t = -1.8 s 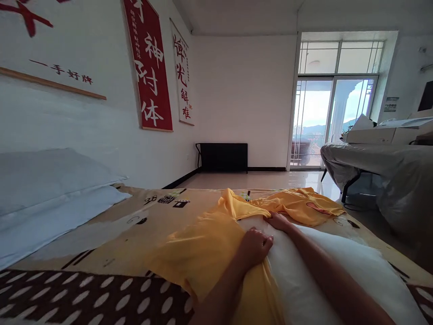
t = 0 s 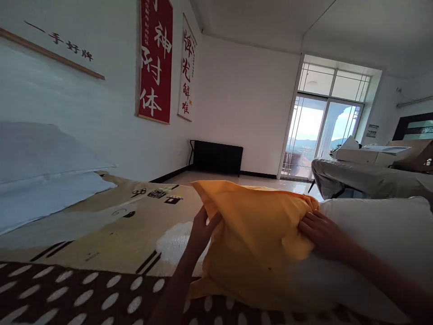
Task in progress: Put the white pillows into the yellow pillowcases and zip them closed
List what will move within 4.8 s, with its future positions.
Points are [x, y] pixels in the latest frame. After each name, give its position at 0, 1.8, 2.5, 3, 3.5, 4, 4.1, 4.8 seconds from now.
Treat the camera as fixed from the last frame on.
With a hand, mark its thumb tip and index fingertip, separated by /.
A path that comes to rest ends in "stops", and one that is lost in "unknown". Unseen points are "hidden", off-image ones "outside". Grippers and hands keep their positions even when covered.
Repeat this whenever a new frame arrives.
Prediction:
white pillow: [352, 248] [361, 249] [377, 262] [373, 251] [362, 242] [359, 240] [359, 240] [360, 237]
yellow pillowcase: [254, 239] [265, 253] [283, 244] [265, 248] [263, 248] [257, 243] [256, 243] [257, 239]
left hand: [223, 210]/[221, 205] [211, 223]/[211, 217] [207, 225]/[210, 225] unknown
right hand: [309, 235]/[302, 235] [230, 209]/[224, 212] [223, 228]/[222, 234] [257, 199]/[260, 204] [268, 197]/[266, 199] [271, 195]/[269, 200] [274, 192]/[273, 198] [276, 190]/[276, 197]

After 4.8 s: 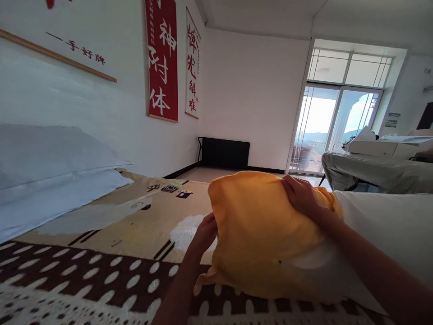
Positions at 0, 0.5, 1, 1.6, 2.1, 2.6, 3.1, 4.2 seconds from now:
white pillow: [372, 230] [367, 238] [367, 242] [367, 239] [369, 235] [369, 235] [366, 244] [376, 265]
yellow pillowcase: [264, 230] [266, 238] [269, 242] [273, 242] [271, 243] [266, 240] [277, 243] [272, 235]
left hand: [224, 220]/[225, 218] [224, 215]/[222, 212] [220, 213]/[221, 207] [224, 212]/[223, 206] [223, 209]/[219, 214] [212, 219]/[213, 220] [207, 211]/[209, 220] [220, 207]/[219, 199]
right hand: [283, 183]/[283, 190] [252, 187]/[250, 185] [249, 197]/[244, 203] [244, 197]/[241, 202] [251, 192]/[251, 196] [259, 199]/[262, 206] [246, 219]/[241, 221] [318, 197]/[319, 203]

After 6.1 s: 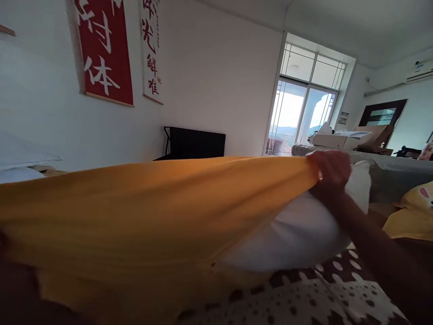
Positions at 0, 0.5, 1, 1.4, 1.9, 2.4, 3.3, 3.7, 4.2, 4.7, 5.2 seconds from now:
white pillow: [298, 230] [308, 241] [311, 220] [298, 251] [296, 242] [297, 247] [266, 270] [268, 260] [265, 252] [230, 261] [249, 273]
yellow pillowcase: [156, 221] [180, 215] [183, 219] [177, 226] [183, 227] [182, 228] [234, 200] [228, 202] [240, 196] [257, 205] [253, 211]
right hand: [310, 165]/[305, 161] [277, 198]/[273, 202] [266, 228]/[269, 233] [272, 220]/[268, 222] [284, 188]/[280, 183] [283, 198]/[280, 194] [252, 182]/[257, 178] [270, 211]/[268, 197] [278, 212]/[275, 207] [261, 240]/[255, 237] [270, 237]/[257, 223]

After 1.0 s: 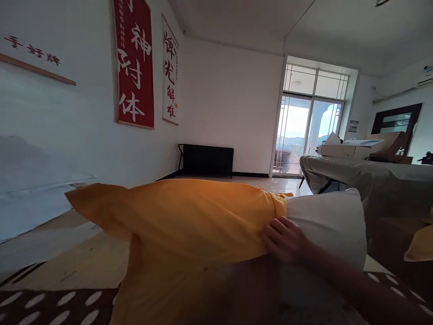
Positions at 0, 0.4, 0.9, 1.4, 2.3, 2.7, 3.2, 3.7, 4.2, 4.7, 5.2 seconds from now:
white pillow: [311, 235] [299, 267] [300, 258] [300, 264] [269, 287] [274, 279] [271, 270] [235, 276] [253, 290] [250, 291] [262, 313]
yellow pillowcase: [189, 230] [184, 236] [190, 239] [190, 240] [237, 213] [233, 216] [245, 209] [260, 218] [257, 225] [253, 227] [252, 240]
right hand: [264, 240]/[268, 247] [270, 233]/[268, 235] [286, 201]/[282, 197] [285, 211]/[282, 208] [254, 195]/[259, 191] [275, 225]/[273, 211] [283, 226]/[281, 222] [264, 255]/[258, 252] [274, 253]/[260, 238] [281, 253]/[277, 256] [293, 290]/[287, 304]

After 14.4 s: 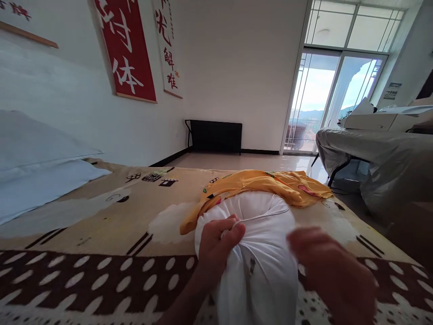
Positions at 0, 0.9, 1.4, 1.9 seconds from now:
white pillow: [257, 248] [247, 240] [247, 238] [250, 237]
right hand: [282, 271]/[271, 263] [263, 290]/[227, 265] [266, 297]/[233, 283] [251, 287]/[246, 284]

